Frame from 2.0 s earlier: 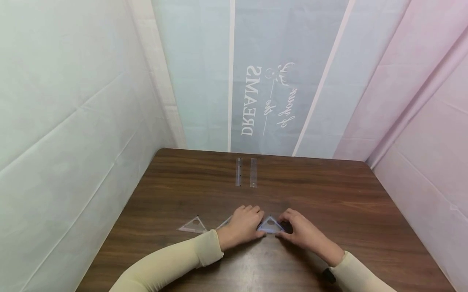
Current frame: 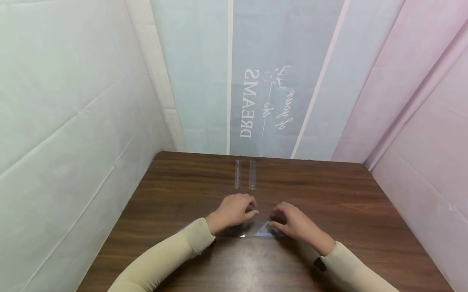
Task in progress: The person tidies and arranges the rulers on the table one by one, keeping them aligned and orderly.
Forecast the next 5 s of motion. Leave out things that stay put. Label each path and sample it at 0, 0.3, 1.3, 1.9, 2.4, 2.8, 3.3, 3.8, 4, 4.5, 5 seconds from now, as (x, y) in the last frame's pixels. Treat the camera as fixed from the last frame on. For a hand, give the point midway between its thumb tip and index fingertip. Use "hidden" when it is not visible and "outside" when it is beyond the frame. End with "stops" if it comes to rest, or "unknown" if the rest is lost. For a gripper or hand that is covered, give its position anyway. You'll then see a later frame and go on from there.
left hand: (260, 212) (252, 198) (241, 169) (241, 166) (240, 165) (240, 165) (240, 164) (238, 165) (237, 164) (235, 164) (231, 164)
right hand: (275, 221) (272, 215) (248, 189) (244, 185) (243, 186) (242, 186) (243, 187) (243, 187) (243, 187) (243, 188) (243, 191)

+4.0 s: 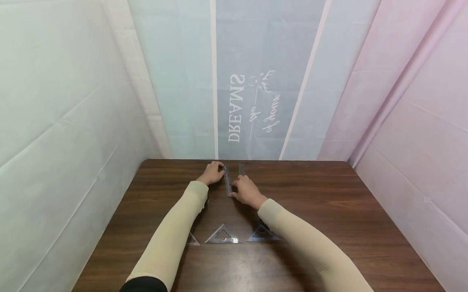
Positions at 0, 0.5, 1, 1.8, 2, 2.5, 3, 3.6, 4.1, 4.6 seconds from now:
blue transparent straight ruler: (227, 181) (227, 182) (224, 184) (229, 184) (230, 181) (236, 180) (247, 186) (263, 203) (273, 213) (278, 216)
left hand: (226, 169) (224, 168) (220, 169) (224, 168) (228, 168) (235, 171) (246, 176) (261, 188) (271, 197) (276, 202)
right hand: (233, 191) (233, 193) (233, 195) (238, 195) (240, 194) (247, 196) (259, 202) (274, 217) (284, 228) (288, 234)

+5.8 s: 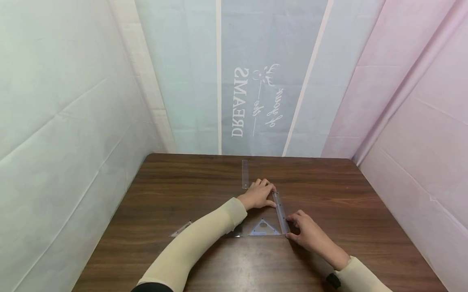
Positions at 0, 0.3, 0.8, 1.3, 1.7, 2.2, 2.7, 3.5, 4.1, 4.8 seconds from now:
left hand: (280, 200) (280, 201) (276, 192) (261, 175) (251, 169) (248, 165) (246, 163) (248, 162) (247, 162) (242, 163)
right hand: (290, 232) (290, 232) (288, 223) (266, 204) (253, 193) (250, 188) stops

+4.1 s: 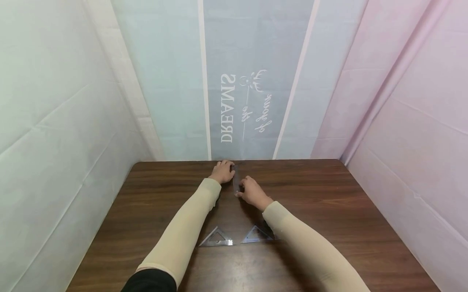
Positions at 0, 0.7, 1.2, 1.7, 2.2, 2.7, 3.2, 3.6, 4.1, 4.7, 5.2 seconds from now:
clear grayish straight ruler: (236, 181) (234, 183) (232, 183) (229, 181) (229, 180) (230, 178) (236, 181) (241, 181) (252, 184) (264, 196) (273, 205)
left hand: (238, 168) (232, 169) (229, 169) (227, 169) (228, 168) (228, 166) (234, 166) (241, 168) (252, 173) (263, 182) (273, 191)
right hand: (241, 192) (240, 194) (240, 194) (239, 194) (238, 192) (240, 191) (246, 193) (253, 196) (264, 201) (276, 211) (285, 222)

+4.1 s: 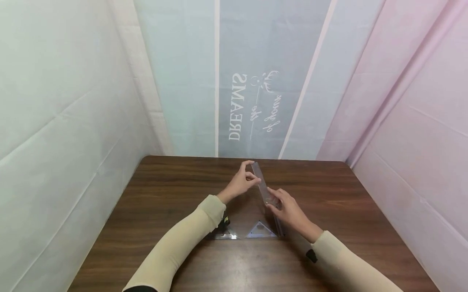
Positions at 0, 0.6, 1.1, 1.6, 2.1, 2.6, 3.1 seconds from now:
clear grayish straight ruler: (262, 183) (273, 194) (281, 204) (287, 211) (288, 213) (286, 218) (286, 219)
left hand: (260, 172) (271, 181) (280, 190) (285, 198) (288, 200) (286, 206) (286, 206)
right hand: (272, 199) (284, 209) (292, 220) (297, 227) (298, 229) (295, 235) (295, 236)

